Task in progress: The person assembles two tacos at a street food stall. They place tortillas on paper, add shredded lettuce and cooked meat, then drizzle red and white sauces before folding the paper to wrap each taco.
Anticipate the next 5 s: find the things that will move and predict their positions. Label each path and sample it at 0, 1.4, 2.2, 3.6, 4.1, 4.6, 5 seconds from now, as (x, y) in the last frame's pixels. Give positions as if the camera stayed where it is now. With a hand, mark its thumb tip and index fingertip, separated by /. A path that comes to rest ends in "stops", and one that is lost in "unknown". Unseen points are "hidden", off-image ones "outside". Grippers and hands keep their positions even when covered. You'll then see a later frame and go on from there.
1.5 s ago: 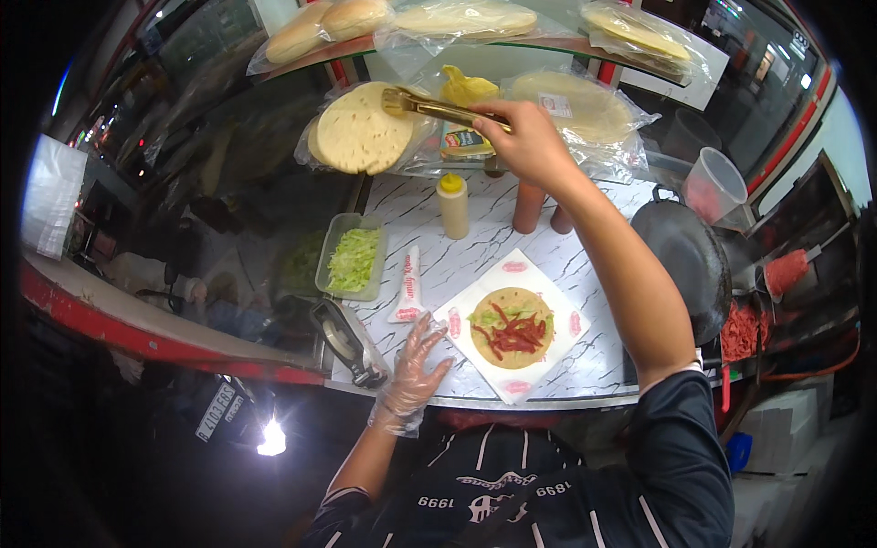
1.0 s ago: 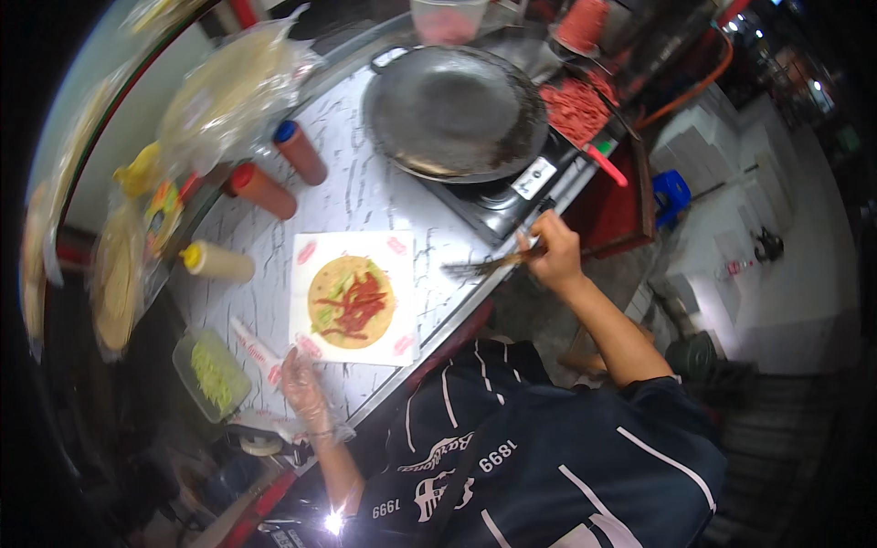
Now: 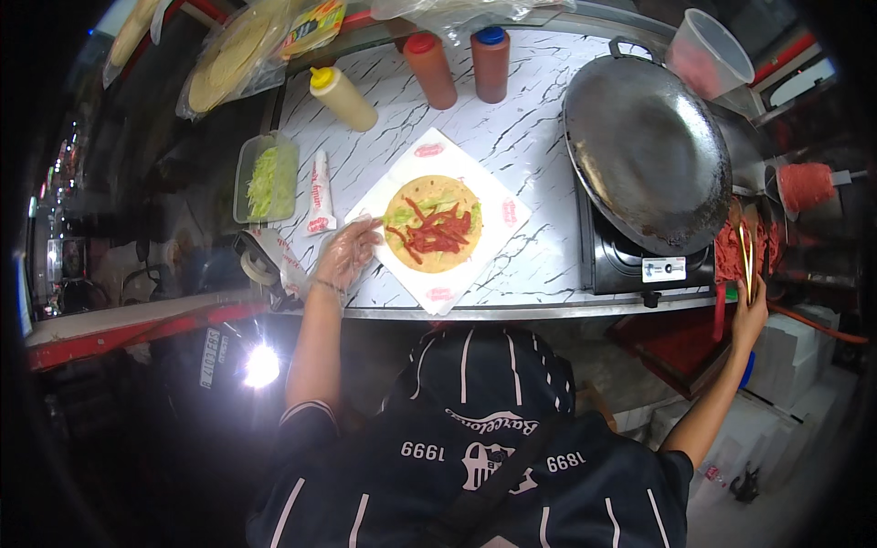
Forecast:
gold metal tongs: (748, 253) (722, 263) stops
blue-capped sauce bottle: (491, 64) (474, 172) (498, 161) (491, 65) stops
red-capped sauce bottle: (430, 70) (430, 70) (430, 70) (505, 162) (496, 211) (481, 217) (464, 220)
left hand: (365, 221)/(376, 220) (373, 264)/(380, 235) (374, 265)/(380, 238) (381, 271)/(387, 240) (375, 270)/(384, 239) stops
right hand: (742, 282)/(755, 276) (464, 182)/(492, 146) (484, 158)/(511, 133) (529, 150)/(540, 120) (508, 212)/(539, 177) (514, 219)/(547, 183) (501, 219)/(535, 180)

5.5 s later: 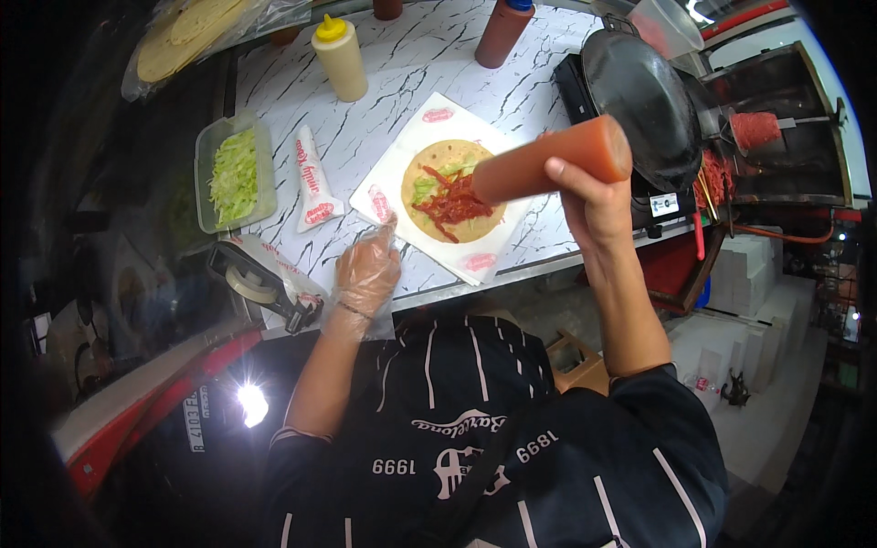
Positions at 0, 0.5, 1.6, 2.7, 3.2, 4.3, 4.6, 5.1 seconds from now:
red-capped sauce bottle: (551, 162) (586, 171) (444, 36) stops
yellow-capped mayonnaise bottle: (340, 59) (340, 59) (340, 59) (622, 113) (554, 167) (531, 159) (506, 151) (492, 79)
left hand: (390, 251)/(391, 220) (393, 251)/(393, 218) (395, 246)/(399, 225) (395, 244)/(392, 218) (394, 239)/(391, 216) (396, 241)/(393, 213) (394, 241)/(395, 212) (367, 271)/(365, 240)
right hand: (547, 172)/(572, 129) (580, 175)/(607, 139) (426, 59)/(426, 56) (599, 128)/(610, 83) (559, 159)/(562, 123) (538, 143)/(548, 101) (506, 148)/(510, 108) (474, 55)/(493, 25)

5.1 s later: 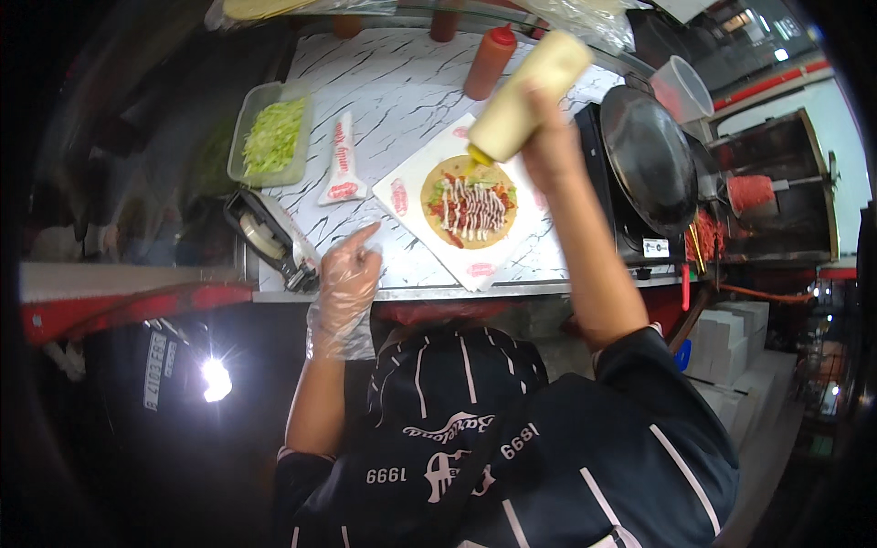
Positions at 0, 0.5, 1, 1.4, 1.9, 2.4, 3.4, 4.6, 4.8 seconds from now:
yellow-capped mayonnaise bottle: (528, 99) (417, 62) (417, 70) stops
red wooden drawer: hidden hidden hidden (585, 302) (599, 331) (599, 331) (599, 331) hidden hidden
laminated QR code card: hidden hidden hidden hidden (604, 291) (607, 293) (643, 348) (143, 193) (142, 203)
left hand: (375, 254)/(378, 227) (412, 205)/(417, 203) (397, 268)/(405, 266) (500, 368)/(494, 374) (507, 387)/(493, 394) (549, 385)/(541, 383) (551, 338)/(547, 334) (247, 179)/(245, 170) (203, 169)/(201, 146)
right hand: (517, 77)/(534, 61) (436, 57)/(413, 56) (547, 318)/(537, 315) (553, 311)/(555, 307) (572, 371)/(564, 366) (612, 296)/(619, 296) (667, 343)/(675, 349) (94, 191)/(80, 194) (93, 209)/(80, 205)

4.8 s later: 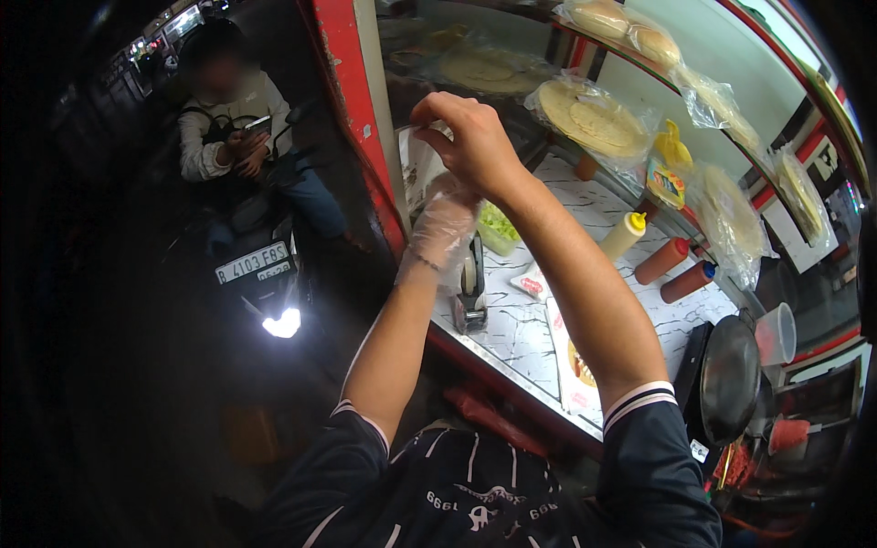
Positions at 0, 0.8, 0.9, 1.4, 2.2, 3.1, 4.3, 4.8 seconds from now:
laminated QR code card: (421, 167) (417, 149) (413, 141) (412, 130) (414, 139) (412, 145) (420, 137) (417, 145)
left hand: (469, 191)/(481, 178) (462, 154)/(458, 140) (458, 155)/(459, 151) (463, 154)/(457, 162) (462, 171)/(454, 185) (460, 176)/(452, 187) (452, 174)/(444, 187) (463, 174)/(456, 173)
right hand: (418, 135)/(416, 121) (415, 129)/(444, 90) (440, 123)/(479, 96) (458, 308)/(458, 311) (490, 172)/(496, 169) (448, 132)/(476, 128) (478, 337)/(476, 343) (416, 123)/(411, 145)

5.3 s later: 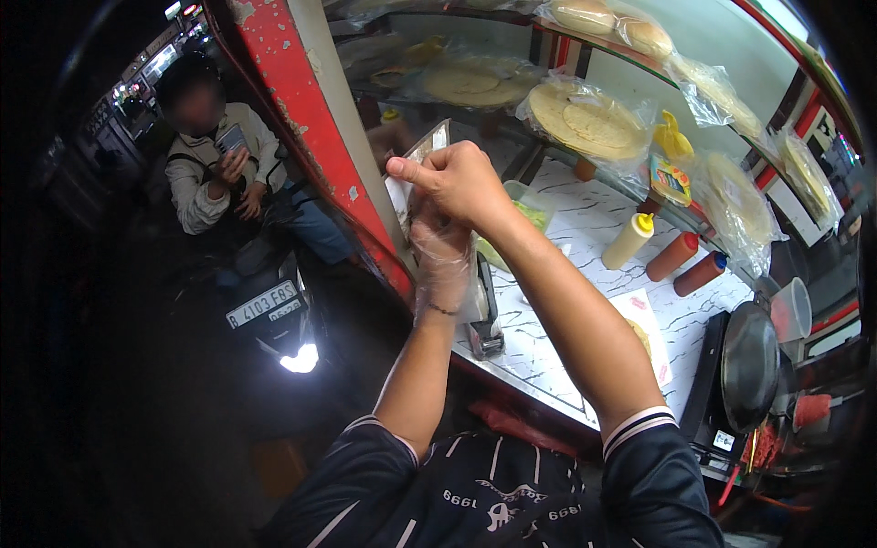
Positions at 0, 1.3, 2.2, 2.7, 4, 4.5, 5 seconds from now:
tortilla with meat and lettuce: (640, 340) (640, 340) (633, 353) (640, 354) (640, 380) hidden hidden
white wrapping paper with red print: (644, 338) (644, 338) (644, 338) (644, 338) (644, 338) (629, 353) (627, 353)
left hand: (467, 198)/(455, 182) (568, 333)/(568, 338) (583, 347)/(584, 340) (594, 362)/(609, 355) (591, 391)/(605, 383) (603, 353)/(609, 347) (595, 349)/(599, 338)
right hand: (387, 169)/(425, 192) (648, 381)/(662, 373) (657, 346)/(668, 336) (639, 314)/(643, 314) (613, 400)/(616, 390) (619, 355)/(623, 353) (622, 359)/(625, 350)

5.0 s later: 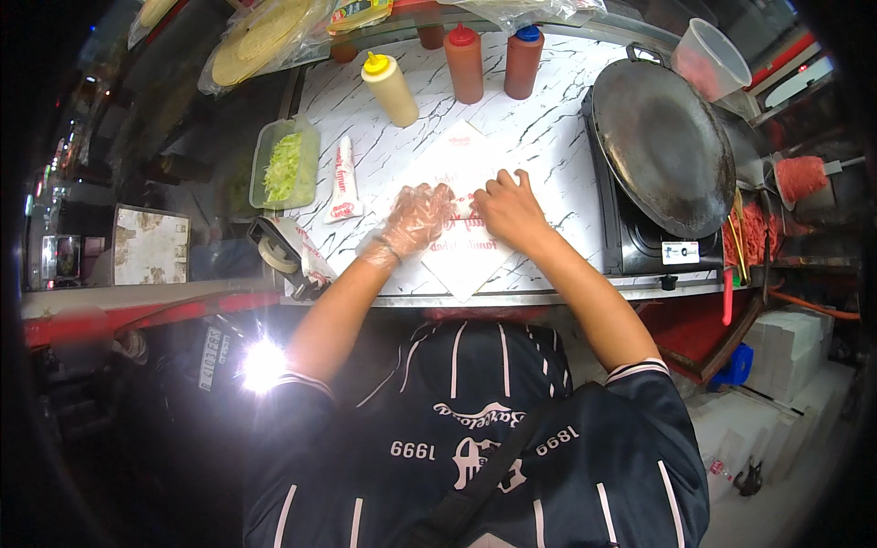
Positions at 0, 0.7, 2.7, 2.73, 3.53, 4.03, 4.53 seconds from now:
white wrapping paper with red print: (465, 205) (442, 201) (361, 219) (343, 228) (261, 257) (324, 218) (452, 187)
left hand: (449, 214)/(446, 200) (390, 195)/(396, 202) (397, 275)/(396, 259) (382, 282)/(380, 268) (302, 290)/(305, 283) (364, 259)/(358, 257) (468, 233)/(474, 229)
right hand: (482, 209)/(482, 197) (465, 215)/(436, 197) (391, 258)/(403, 236) (377, 266)/(385, 243) (347, 275)/(353, 272) (361, 249)/(382, 247) (459, 227)/(465, 199)

